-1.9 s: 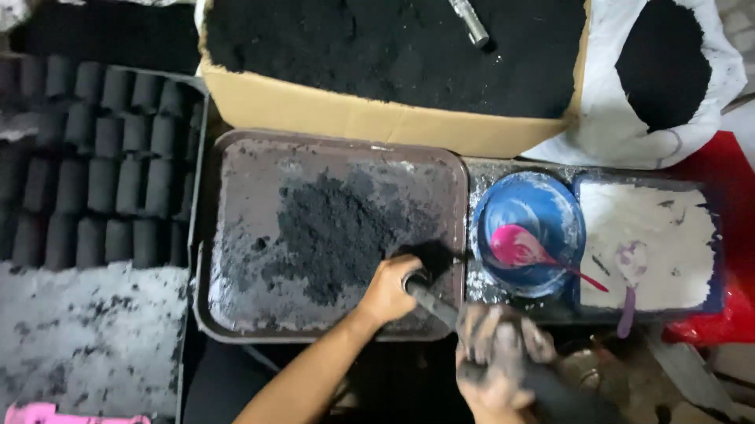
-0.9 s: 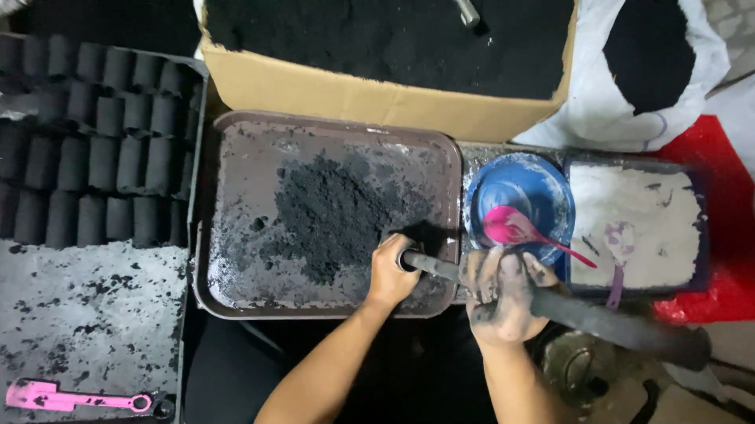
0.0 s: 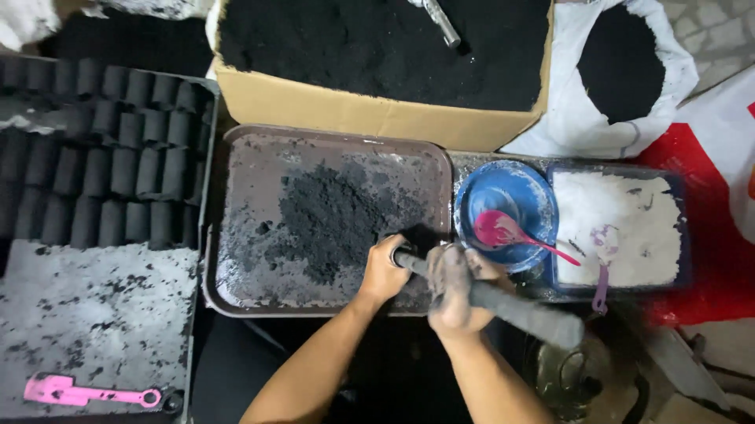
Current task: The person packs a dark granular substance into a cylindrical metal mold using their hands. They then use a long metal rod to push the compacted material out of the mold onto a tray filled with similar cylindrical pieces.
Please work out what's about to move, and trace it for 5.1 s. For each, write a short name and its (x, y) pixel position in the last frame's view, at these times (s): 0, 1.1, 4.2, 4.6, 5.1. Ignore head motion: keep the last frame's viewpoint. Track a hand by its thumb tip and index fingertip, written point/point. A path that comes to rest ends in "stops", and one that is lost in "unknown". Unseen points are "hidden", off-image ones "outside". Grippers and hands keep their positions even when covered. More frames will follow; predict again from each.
long dark metal rod: (472, 291) (487, 224) (474, 340) (476, 336) (460, 309)
right hand: (469, 262)/(481, 272) (471, 216)/(480, 216) (486, 322)/(508, 329) (526, 313)/(520, 317) (468, 283)/(454, 313)

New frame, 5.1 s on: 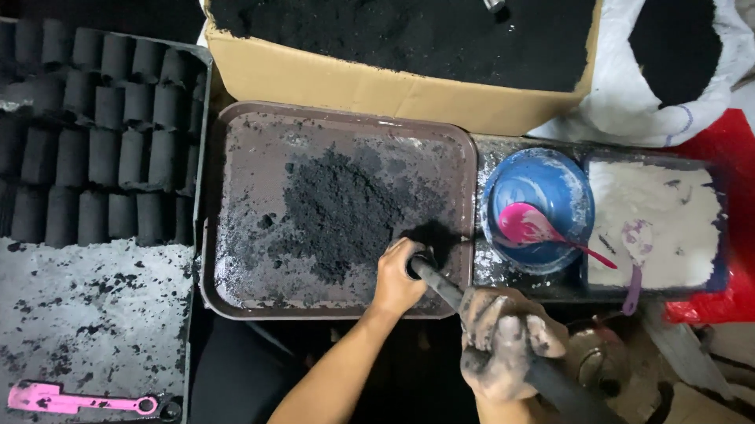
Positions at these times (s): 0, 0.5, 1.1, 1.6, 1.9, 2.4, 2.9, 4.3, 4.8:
long dark metal rod: (513, 349) (518, 281) (568, 293) (526, 261) (524, 299) (555, 323) (546, 310) (530, 296) (504, 330)
left hand: (422, 262)/(420, 263) (430, 255)/(426, 256) (436, 271)/(431, 262) (434, 272)/(429, 262) (427, 269)/(429, 256) (428, 273)/(429, 262) (427, 268)/(427, 260) (430, 264)/(427, 256) (425, 271)/(427, 257)
right hand: (526, 319)/(503, 349) (512, 240)/(496, 256) (503, 250)/(519, 246) (492, 236)/(494, 275) (525, 259)/(504, 293) (528, 271)/(533, 310) (505, 264)/(516, 283) (501, 246)/(495, 294) (498, 253)/(495, 276)

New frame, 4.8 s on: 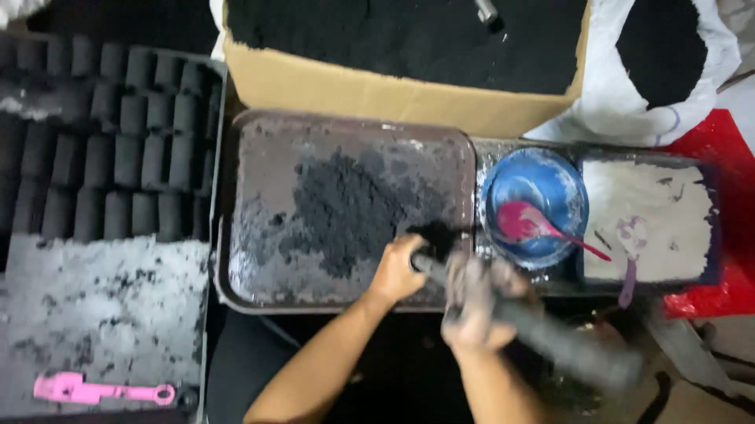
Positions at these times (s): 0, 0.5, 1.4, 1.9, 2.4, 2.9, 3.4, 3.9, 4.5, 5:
cylindrical metal mold: (419, 260) (419, 265) (422, 264) (418, 264) (417, 263) (423, 258) (364, 252) (301, 274) (251, 308) (186, 333)
long dark metal rod: (501, 310) (538, 283) (559, 327) (525, 298) (505, 317) (688, 363) (585, 326) (481, 323) (462, 392) (468, 339)
left hand: (428, 267)/(430, 254) (432, 266)/(428, 259) (428, 268)/(431, 255) (425, 264)/(428, 255) (428, 263)/(428, 256) (437, 269)/(430, 249) (380, 225)/(374, 231) (252, 243)/(280, 251) (203, 274)/(225, 289) (137, 314)/(171, 322)
right hand: (493, 242)/(492, 262) (503, 245)/(516, 242) (518, 275)/(529, 303) (496, 267)/(510, 282) (496, 280)/(488, 309) (663, 301)/(628, 342) (561, 290)/(532, 321) (457, 315)/(466, 320) (487, 406)/(455, 361) (473, 357)/(464, 368)

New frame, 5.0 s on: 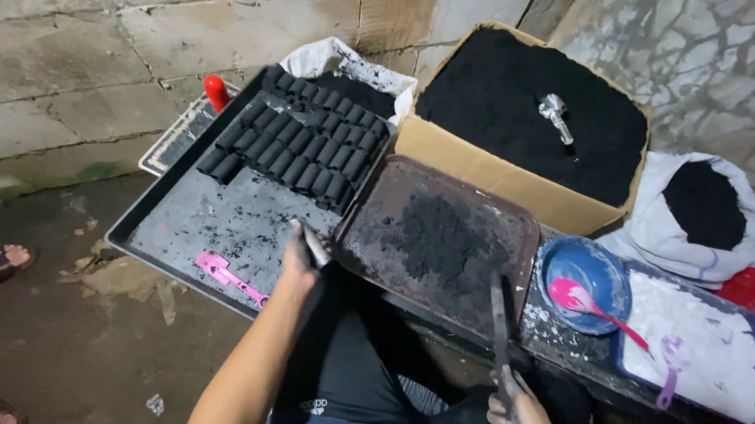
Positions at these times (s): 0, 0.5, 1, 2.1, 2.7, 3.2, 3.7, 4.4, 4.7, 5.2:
cylindrical metal mold: (315, 246) (270, 241) (270, 233) (273, 234) (273, 237) (271, 237) (270, 239) (287, 242) (300, 240) (374, 238)
long dark metal rod: (500, 347) (363, 316) (342, 294) (340, 295) (337, 293) (335, 291) (333, 291) (319, 270) (318, 259) (399, 282)
left hand: (298, 220)/(313, 233) (263, 216)/(264, 228) (266, 212)/(265, 218) (275, 219)/(282, 223) (274, 223)/(281, 224) (270, 224)/(287, 228) (270, 225)/(280, 227) (294, 232)/(293, 239) (309, 224)/(308, 236) (384, 227)/(381, 235)
right hand: (501, 363)/(490, 374) (390, 350)/(400, 348) (365, 320)/(382, 318) (365, 319)/(381, 313) (361, 318)/(377, 317) (356, 313)/(372, 311) (353, 312)/(370, 308) (334, 286)/(348, 282) (334, 276)/(344, 272) (407, 299)/(419, 299)

